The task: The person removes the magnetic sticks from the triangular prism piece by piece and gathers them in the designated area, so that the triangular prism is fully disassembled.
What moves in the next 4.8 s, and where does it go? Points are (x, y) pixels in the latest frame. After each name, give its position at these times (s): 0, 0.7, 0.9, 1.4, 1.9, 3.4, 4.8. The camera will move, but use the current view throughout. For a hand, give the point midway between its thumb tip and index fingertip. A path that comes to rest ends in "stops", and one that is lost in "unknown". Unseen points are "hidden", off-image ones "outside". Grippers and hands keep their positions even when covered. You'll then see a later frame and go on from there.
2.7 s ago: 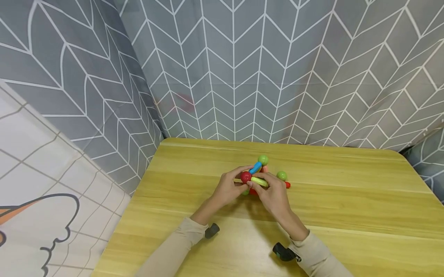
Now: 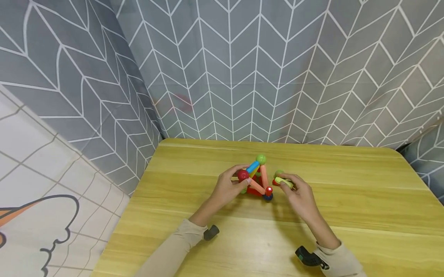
magnetic stick-and-ball prism: (256, 182) (255, 182) (254, 182) (254, 182) (253, 184) (251, 188) (251, 190)
green magnetic ball: (262, 158) (261, 159) (261, 159) (261, 159) (262, 162) (263, 169) (264, 172)
right hand: (278, 179) (281, 187) (281, 188) (281, 190) (282, 190) (279, 182) (259, 172)

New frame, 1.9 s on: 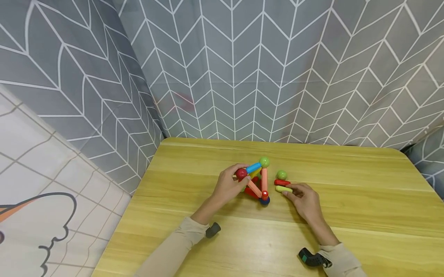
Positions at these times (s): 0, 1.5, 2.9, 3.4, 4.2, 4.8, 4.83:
green magnetic ball: (264, 162) (265, 169) stops
right hand: (284, 190) (282, 182) (261, 172) stops

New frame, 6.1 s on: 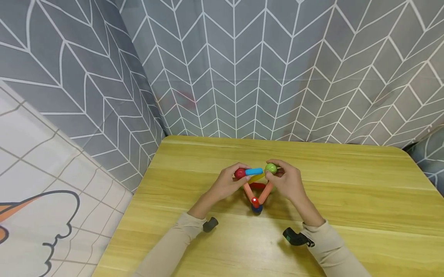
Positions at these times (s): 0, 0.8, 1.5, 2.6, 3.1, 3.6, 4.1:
green magnetic ball: (271, 168) (281, 163) (292, 166) (298, 174) (296, 176) stops
right hand: (266, 168) (276, 160) (290, 163) (296, 172) stops

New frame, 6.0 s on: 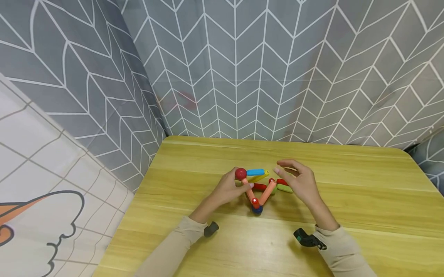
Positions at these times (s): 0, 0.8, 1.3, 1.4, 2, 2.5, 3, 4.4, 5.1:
blue magnetic stick: (256, 172) (258, 177) (258, 177) (258, 177) (258, 176) (258, 176) (258, 175) (270, 170) (293, 163)
right hand: (275, 166) (254, 178) (249, 178) (249, 178) (247, 179) (247, 178) (246, 179) (261, 170) (288, 161)

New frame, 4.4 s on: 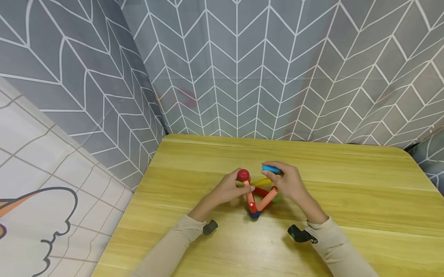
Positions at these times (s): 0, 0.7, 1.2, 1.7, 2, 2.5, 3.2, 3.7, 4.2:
blue magnetic stick: (271, 169) (295, 162) (306, 165) (304, 173) (301, 176) stops
right hand: (262, 169) (289, 159) (302, 163) (304, 172) (302, 175) (300, 177) (301, 173) (302, 170) (296, 167)

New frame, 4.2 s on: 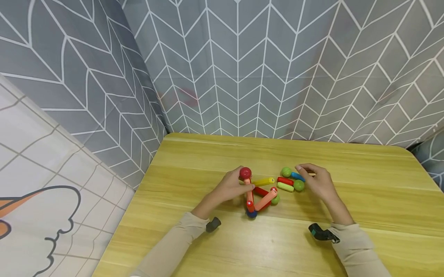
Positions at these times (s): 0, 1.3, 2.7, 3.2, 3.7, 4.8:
magnetic stick-and-ball prism: (257, 195) (257, 200) (250, 209) (248, 210) stops
red magnetic ball: (246, 173) (248, 177) (255, 181) (255, 182) (255, 182) (283, 167)
left hand: (251, 182) (255, 188) (253, 197) stops
right hand: (297, 166) (271, 167) (247, 184) (248, 185) (248, 185) (276, 167)

